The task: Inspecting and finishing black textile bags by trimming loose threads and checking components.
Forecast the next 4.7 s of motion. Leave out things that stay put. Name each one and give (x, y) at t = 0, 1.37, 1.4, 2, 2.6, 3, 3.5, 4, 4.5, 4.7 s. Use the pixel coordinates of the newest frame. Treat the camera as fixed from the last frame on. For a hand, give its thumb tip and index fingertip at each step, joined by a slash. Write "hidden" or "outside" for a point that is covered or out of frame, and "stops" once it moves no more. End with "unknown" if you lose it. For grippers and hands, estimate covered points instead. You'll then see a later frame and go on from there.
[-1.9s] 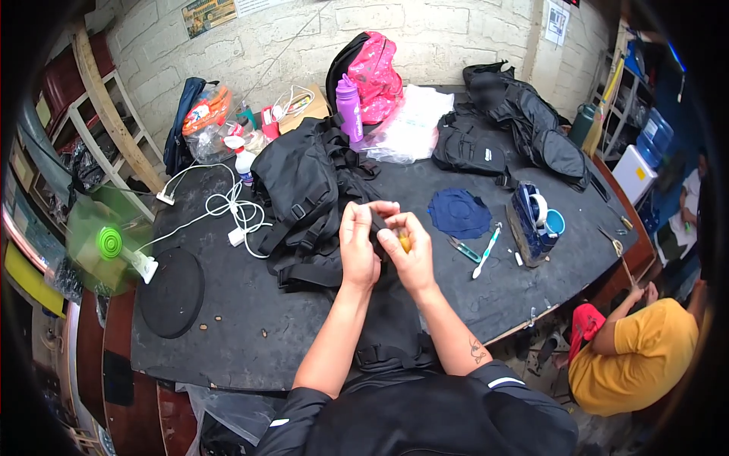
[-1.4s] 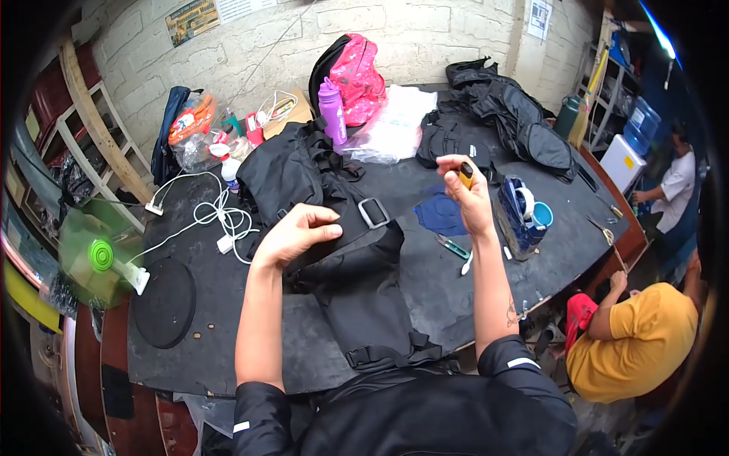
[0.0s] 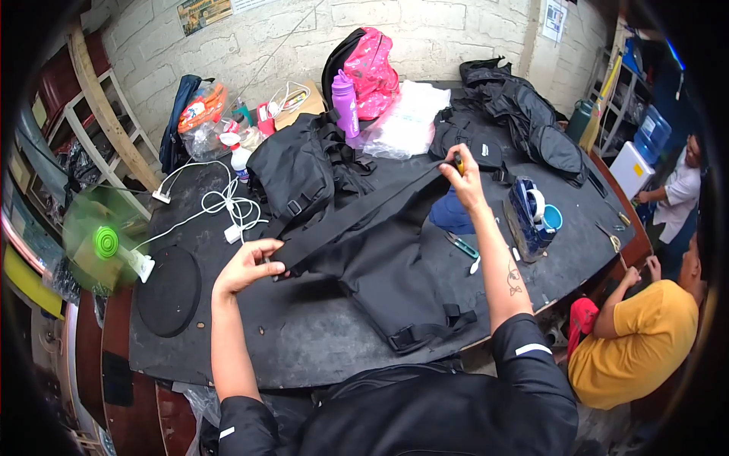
black sling bag with buckle strap: (382, 271) (390, 250) (393, 254) (398, 253) (393, 247) (391, 246) (392, 244) (392, 241) (395, 247) (391, 250)
yellow lighter: (460, 166) (439, 282) (454, 261) (576, 207) (440, 283) (431, 290) (430, 301) (419, 299) (488, 268) (475, 272)
left hand: (283, 266)/(288, 250) (392, 301)/(394, 305) (386, 301)/(388, 303) (385, 297)/(388, 287) (401, 300)/(402, 301) (398, 304)/(399, 304) (399, 304)/(398, 303) (403, 301)/(395, 305) (361, 311)/(363, 308) (337, 314)/(338, 312)
right hand: (438, 167)/(448, 160) (438, 289)/(437, 272) (452, 265)/(455, 250) (572, 188)/(572, 189) (425, 305)/(420, 283) (420, 306)/(411, 287) (415, 314)/(407, 292) (418, 314)/(406, 274) (470, 268)/(485, 251) (454, 270)/(471, 256)

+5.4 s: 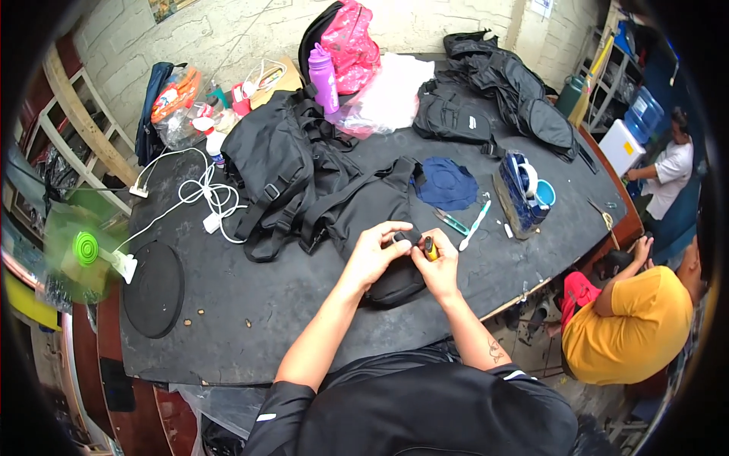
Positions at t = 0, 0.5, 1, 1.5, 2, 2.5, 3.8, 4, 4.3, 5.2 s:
black sling bag with buckle strap: (374, 222) (364, 209) (367, 215) (371, 214) (370, 214) (370, 214) (371, 215) (372, 212) (373, 217) (370, 219)
yellow lighter: (431, 250) (410, 230) (403, 238) (433, 231) (412, 242) (416, 242) (462, 255) (462, 255) (462, 255) (409, 244)
teal thread snips: (452, 222) (452, 222) (452, 222) (452, 222) (452, 222) (452, 222) (409, 235) (440, 234) (463, 224) (472, 227)
left hand: (410, 247)/(410, 226) (388, 221)/(387, 219) (374, 200)/(380, 213) (381, 203)/(382, 216) (378, 205)/(380, 217) (382, 207)/(384, 219) (380, 212)/(390, 226) (382, 215)/(392, 227) (413, 249)/(407, 245) (376, 202)/(378, 212)
right hand: (413, 249)/(420, 242) (395, 223)/(398, 222) (388, 233)/(400, 226) (419, 217)/(418, 224) (394, 237)/(404, 232) (396, 238)/(405, 232) (407, 240)/(416, 228) (427, 228)/(433, 219) (449, 248)/(460, 233) (387, 238)/(398, 229)

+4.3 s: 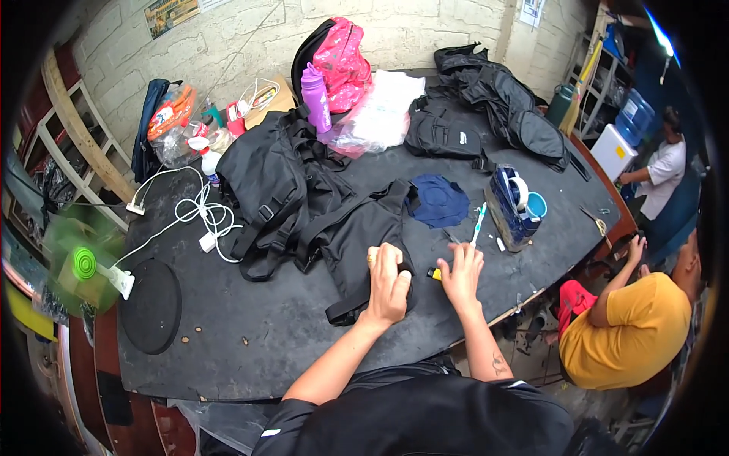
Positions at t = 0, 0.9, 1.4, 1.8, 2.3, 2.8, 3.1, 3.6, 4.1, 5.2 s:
yellow lighter: (437, 275) (395, 270) (392, 272) (395, 271) (398, 270) (427, 252) (421, 247) (403, 266) (401, 267) (414, 246)
left hand: (404, 268)/(398, 264) (367, 223)/(368, 233) (365, 223)/(366, 235) (367, 224)/(365, 234) (370, 225)/(366, 236) (397, 240)/(386, 233) (376, 227)/(379, 235) (373, 223)/(375, 237) (372, 223)/(371, 235) (385, 197)/(382, 211)
right hand: (442, 264)/(452, 249) (378, 258)/(389, 248) (376, 258)/(386, 243) (378, 257)/(387, 238) (380, 257)/(389, 239) (405, 237)/(405, 245) (413, 237)/(407, 242) (387, 252)/(399, 244) (381, 252)/(395, 245) (394, 230)/(404, 224)

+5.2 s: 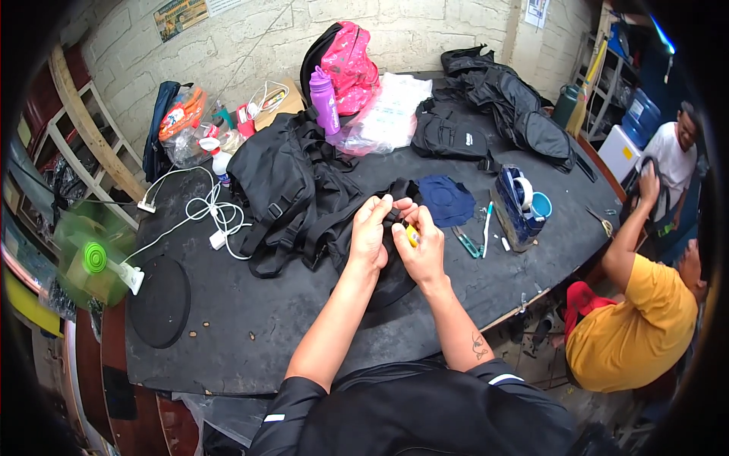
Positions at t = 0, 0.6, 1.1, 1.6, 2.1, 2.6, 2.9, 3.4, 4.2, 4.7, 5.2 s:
black sling bag with buckle strap: (364, 237) (364, 238) (364, 239) (362, 240) (363, 242) (363, 240) (372, 250) (386, 251) (384, 246) (383, 249) (378, 251)
yellow lighter: (412, 235) (414, 236) (413, 238) (412, 241) (412, 242) (415, 244) (443, 236) (474, 273) (474, 280) stops
teal and white toothbrush: (486, 229) (486, 229) (486, 229) (486, 229) (486, 229) (486, 229) (486, 229) (486, 229) (490, 227) (556, 206) (553, 214)
left hand: (389, 195)/(386, 208) (391, 199)/(391, 210) (392, 201)/(391, 212) (389, 203)/(387, 218) (389, 205)/(389, 216) (392, 208)/(390, 221) (409, 217)/(413, 220) (364, 276)/(368, 271) (400, 315)/(393, 300) (380, 306)/(370, 306) (346, 290)/(350, 296)

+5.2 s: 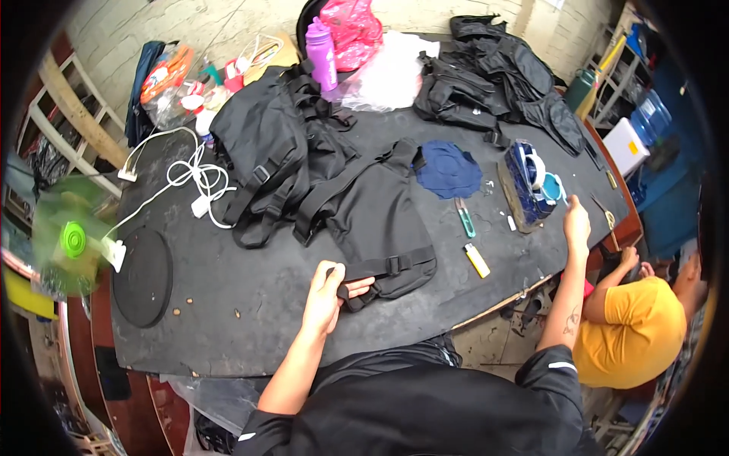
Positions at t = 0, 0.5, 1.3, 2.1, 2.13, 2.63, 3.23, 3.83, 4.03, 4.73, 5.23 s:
black sling bag with buckle strap: (378, 222) (384, 218) (379, 188) (380, 192) (380, 192) (383, 193) (378, 194) (377, 196) (382, 197) (382, 199) (386, 195)
teal and white toothbrush: (565, 199) (485, 187) (442, 207) (421, 244) (423, 242) (439, 222) (417, 248) (430, 231) (438, 229) (490, 218) (502, 222)
left hand: (341, 264)/(345, 271) (367, 260)/(363, 248) (400, 244)/(389, 235) (394, 241)/(377, 234) (394, 241)/(377, 234) (389, 243)/(379, 235) (386, 242)/(376, 236) (385, 244)/(374, 237) (388, 244)/(376, 237) (351, 240)/(343, 237) (371, 201)/(346, 201)
right hand: (568, 207)/(565, 203) (498, 197)/(496, 187) (455, 234)/(453, 218) (447, 249)/(440, 240) (447, 249)/(440, 241) (449, 247)/(440, 239) (442, 254)/(435, 246) (442, 254)/(434, 246) (445, 252)/(438, 243) (491, 240)/(497, 223) (432, 259)/(437, 249)

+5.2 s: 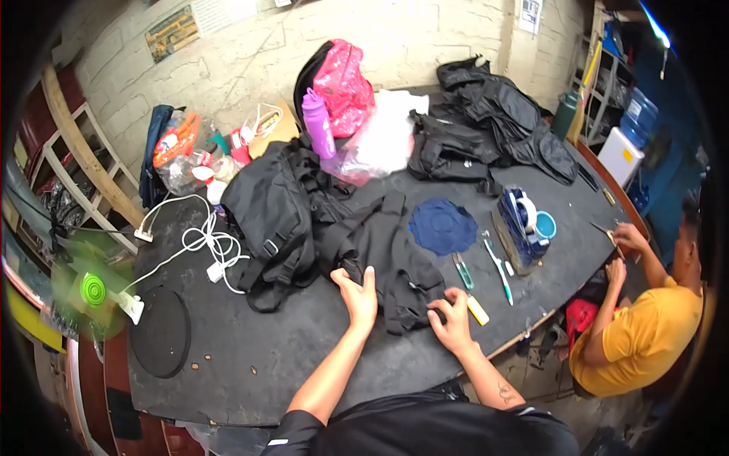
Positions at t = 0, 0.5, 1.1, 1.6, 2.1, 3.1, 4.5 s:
black sling bag with buckle strap: (385, 260) (253, 173) (286, 200) (293, 206) (287, 209) (282, 208) (282, 208)
black bag with white logo: (452, 147) (452, 147) (449, 142) (442, 139) (391, 158) (355, 267) (376, 329)
black bag with white logo: (459, 171) (459, 171) (459, 171) (457, 161) (391, 198) (406, 196) (406, 196)
left hand: (371, 267)/(349, 268) (216, 178)/(194, 174) (314, 223)/(304, 195) (321, 225)/(311, 199) (319, 225)/(308, 200) (340, 295)/(347, 274) (298, 316)/(279, 303)
right hand: (434, 313)/(437, 304) (439, 302)/(442, 294) (433, 173)/(446, 148) (443, 154)/(445, 133) (409, 182)/(400, 160) (361, 318)/(371, 313) (407, 289)/(413, 274)

